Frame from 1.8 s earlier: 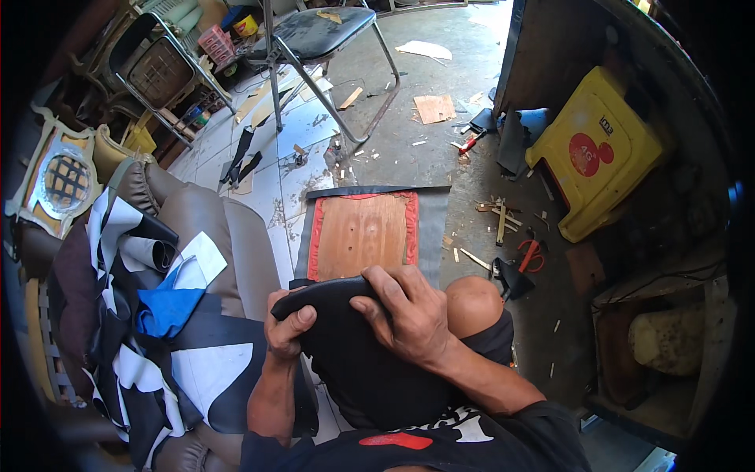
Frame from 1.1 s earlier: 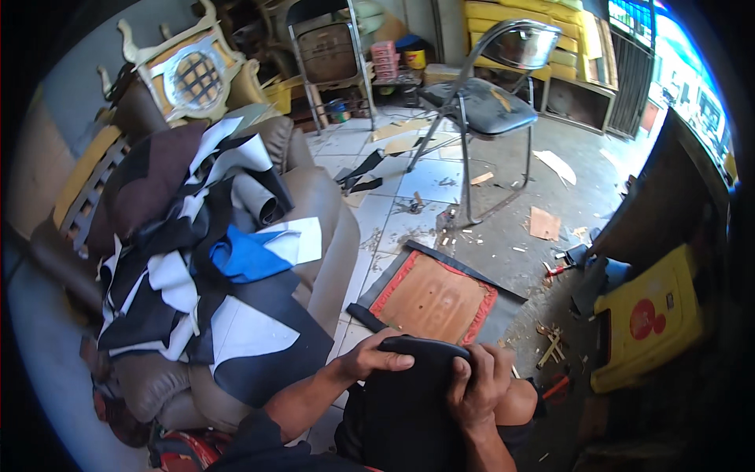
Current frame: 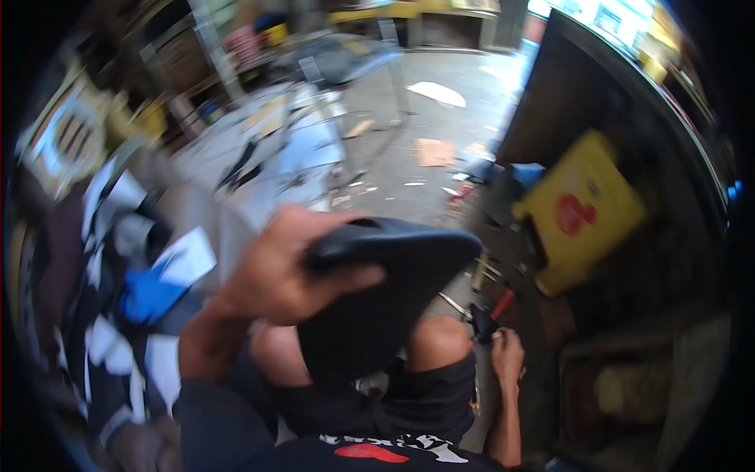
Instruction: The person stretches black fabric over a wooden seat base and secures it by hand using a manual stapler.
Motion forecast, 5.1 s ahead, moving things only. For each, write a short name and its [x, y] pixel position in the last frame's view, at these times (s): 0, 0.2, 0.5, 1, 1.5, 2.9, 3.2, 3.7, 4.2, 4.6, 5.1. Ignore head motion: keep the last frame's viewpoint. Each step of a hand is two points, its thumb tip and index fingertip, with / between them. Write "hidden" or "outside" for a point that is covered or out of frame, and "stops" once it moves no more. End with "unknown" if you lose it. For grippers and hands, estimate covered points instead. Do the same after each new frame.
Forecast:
wooden seat base with black fabric cover: [372, 297] [467, 297] [394, 326] [382, 315] [389, 301] [384, 288] [384, 290] [392, 298] [394, 304] [387, 297] [380, 292]
metal staple gun: hidden [468, 382] [462, 380] [482, 370] [456, 386] [461, 366] [457, 367] [470, 351] [470, 329] [468, 374] [449, 386]
left hand: [381, 294]/[398, 240] [442, 321]/[476, 285] [400, 372]/[419, 358] [388, 378]/[406, 365] [397, 380]/[414, 368] [415, 354]/[410, 346] [415, 356]/[411, 349] [419, 369]/[418, 362] [424, 370]/[423, 362] [416, 357]/[411, 348] [416, 351]/[412, 344]
right hand: [493, 338]/[500, 335] [464, 392]/[480, 388] [450, 396]/[468, 390] [481, 385]/[484, 379] [464, 403]/[481, 383] [478, 385]/[481, 363] [472, 381]/[478, 360] [485, 368]/[488, 351] [484, 349]/[489, 334] [469, 398]/[482, 380] [458, 408]/[469, 388]

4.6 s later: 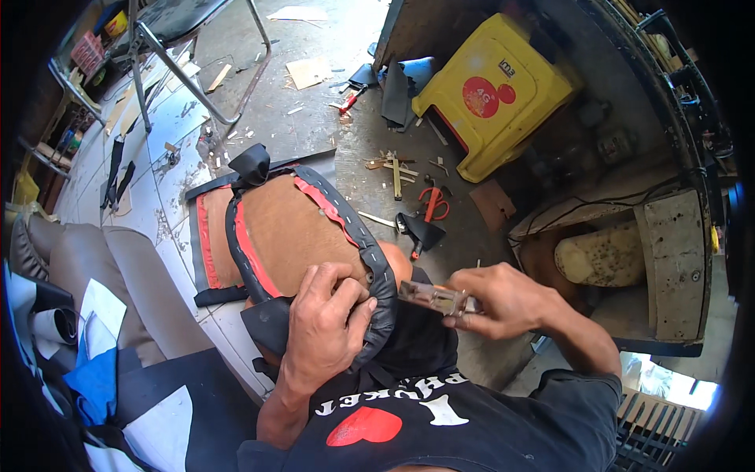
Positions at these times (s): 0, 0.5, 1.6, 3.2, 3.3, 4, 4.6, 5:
wooden seat base with black fabric cover: [304, 250] [294, 248] [306, 273] [312, 279] [312, 298] [354, 351] stops
metal staple gun: [436, 299] [420, 318] [439, 307] [431, 259] [434, 247] [404, 230] [438, 276] [434, 323]
left hand: [370, 304]/[360, 298] [366, 298]/[360, 293] [351, 378]/[368, 330] [414, 299]/[417, 294] [423, 316]/[431, 293] [388, 293]/[416, 277] [388, 315]/[390, 314] [392, 320]/[392, 322]
right hand: [450, 324]/[454, 299] [442, 337]/[443, 311] [442, 337]/[445, 319] [417, 300]/[433, 264] [417, 292]/[435, 259] [393, 272]/[394, 235] [434, 307]/[438, 286] [452, 340]/[455, 318]

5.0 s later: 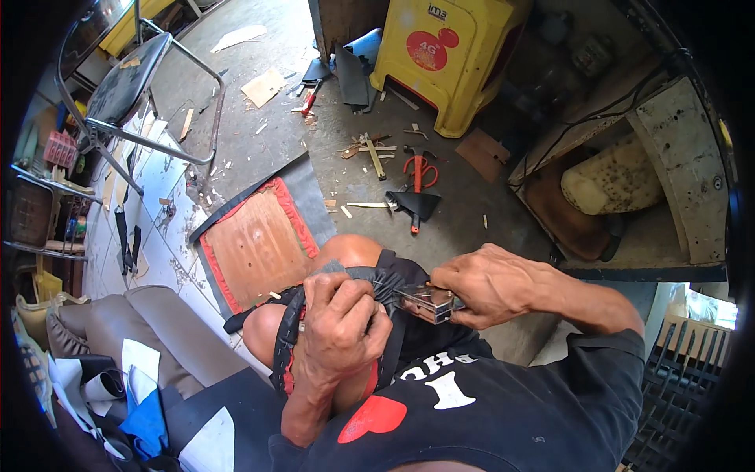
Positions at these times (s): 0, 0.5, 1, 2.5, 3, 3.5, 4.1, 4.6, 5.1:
wooden seat base with black fabric cover: [340, 348] [337, 349] [336, 343] [340, 342] [345, 341] [351, 340] [352, 350] [354, 355] [354, 359]
metal staple gun: [425, 302] [413, 300] [421, 312] [423, 275] [439, 250] [451, 272] [455, 274] [466, 278] hidden
left hand: [374, 310]/[371, 312] [379, 312]/[376, 307] [374, 308]/[371, 304] [394, 319]/[394, 312] [386, 309]/[391, 301] [392, 296]/[395, 287] [377, 299]/[382, 291] [295, 360]/[314, 300] [397, 351]/[378, 296]
right hand: [447, 316]/[446, 291] [427, 312]/[437, 293] [435, 325]/[442, 306] [442, 274]/[431, 252] [455, 260]/[448, 243] [451, 289]/[459, 275] [404, 288]/[412, 279] [386, 342]/[391, 287] [429, 267]/[430, 256]

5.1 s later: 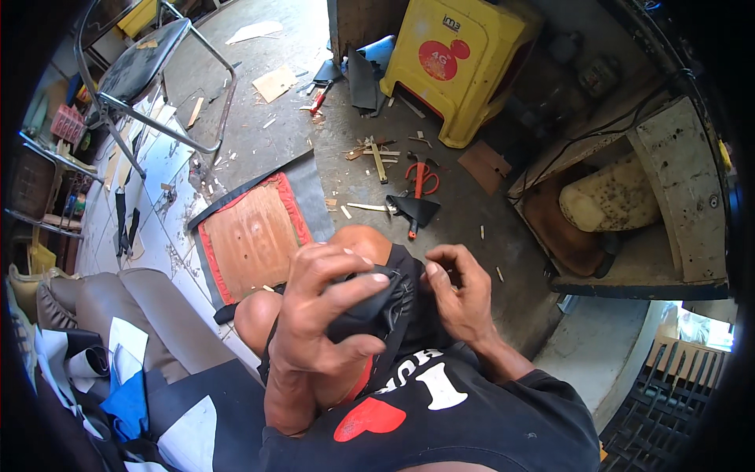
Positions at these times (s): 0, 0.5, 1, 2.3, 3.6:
wooden seat base with black fabric cover: [348, 348] [354, 345] [348, 346] [352, 344] [346, 329]
left hand: [392, 344]/[377, 288] [381, 338]/[389, 294] [405, 269]/[397, 261] [360, 338]/[328, 341] [393, 331]/[363, 335]
right hand: [427, 268]/[428, 257] [419, 253]/[425, 251] [420, 256]/[414, 261] [412, 276]/[407, 279] [448, 281]/[448, 281]

